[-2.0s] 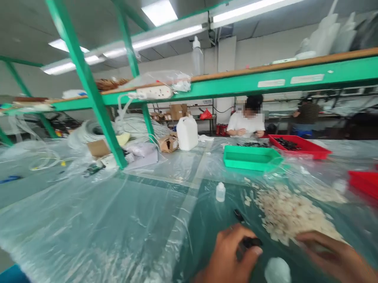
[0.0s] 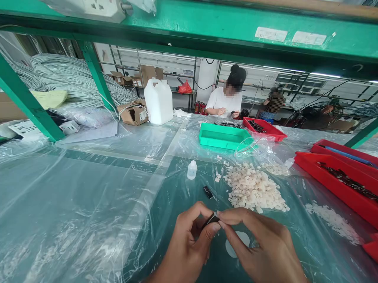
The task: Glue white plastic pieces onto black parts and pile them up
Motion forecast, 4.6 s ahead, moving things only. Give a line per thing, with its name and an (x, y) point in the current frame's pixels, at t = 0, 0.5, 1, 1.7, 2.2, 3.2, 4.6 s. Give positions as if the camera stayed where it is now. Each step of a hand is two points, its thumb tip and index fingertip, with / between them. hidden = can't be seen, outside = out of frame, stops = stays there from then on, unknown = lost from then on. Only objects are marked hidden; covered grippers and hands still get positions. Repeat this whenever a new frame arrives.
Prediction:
black plastic part: (211, 221) (218, 225) (227, 229) (234, 250) (232, 252) (235, 260) hidden
small white plastic piece: (216, 215) (224, 220) (233, 225) (245, 250) hidden hidden hidden
small white plastic piece: hidden hidden hidden (249, 245) (247, 256) (248, 263) hidden
right hand: (227, 221)/(223, 220) (314, 193)/(308, 195) (315, 203)/(313, 209) (256, 264)/(252, 260) (250, 263)/(247, 262) (250, 267)/(247, 265) unknown

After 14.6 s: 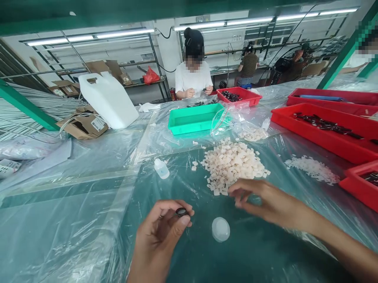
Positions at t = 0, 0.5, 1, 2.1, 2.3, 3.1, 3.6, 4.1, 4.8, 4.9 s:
black plastic part: (181, 212) (178, 230) (166, 235) (157, 233) (158, 219) (167, 221) (173, 223) (182, 242) (180, 246) (181, 250)
small white plastic piece: hidden hidden (186, 220) (154, 230) (165, 208) (175, 214) (182, 218) (192, 238) (191, 242) (193, 244)
left hand: (184, 212)/(182, 213) (194, 237)/(186, 224) (175, 239)/(177, 233) (162, 226)/(165, 239) (164, 214)/(166, 218) unknown

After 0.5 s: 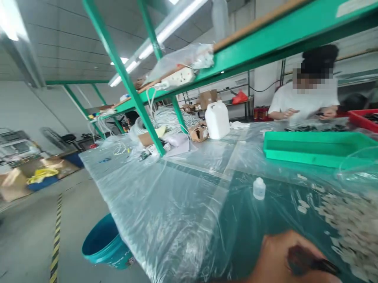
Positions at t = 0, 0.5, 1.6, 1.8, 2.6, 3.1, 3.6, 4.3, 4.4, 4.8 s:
black plastic part: (324, 266) (316, 258) (300, 247) (297, 235) (311, 246) (321, 253) outside outside outside outside
small white plastic piece: hidden (363, 265) (310, 244) (306, 231) (322, 246) (334, 257) outside outside outside outside
left hand: outside/(330, 267) (338, 272)/(334, 268) (308, 246)/(313, 261) (306, 236)/(307, 241) unknown

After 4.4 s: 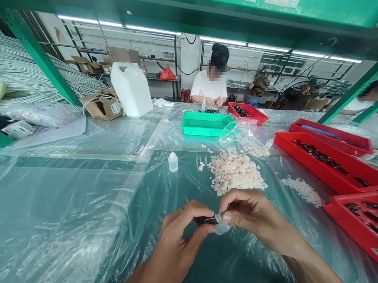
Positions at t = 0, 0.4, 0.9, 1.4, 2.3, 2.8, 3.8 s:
black plastic part: (206, 221) (209, 229) (187, 196) (178, 187) (181, 203) (179, 205) (177, 204)
small white plastic piece: (216, 219) (222, 229) (194, 191) (184, 182) (189, 194) (186, 196) hidden
small white plastic piece: (220, 216) (223, 223) (195, 217) (191, 210) (181, 192) (176, 194) (175, 195)
left hand: (211, 222)/(217, 220) (216, 229)/(222, 227) (191, 195)/(192, 194) (183, 186)/(183, 185) (188, 201)/(189, 201) (186, 203)/(186, 204) (183, 202)/(182, 204)
right hand: (220, 216)/(221, 218) (216, 218)/(220, 223) (222, 191)/(219, 193) (186, 217)/(197, 214) (195, 192)/(189, 194) (191, 196)/(186, 198) (194, 203)/(182, 202)

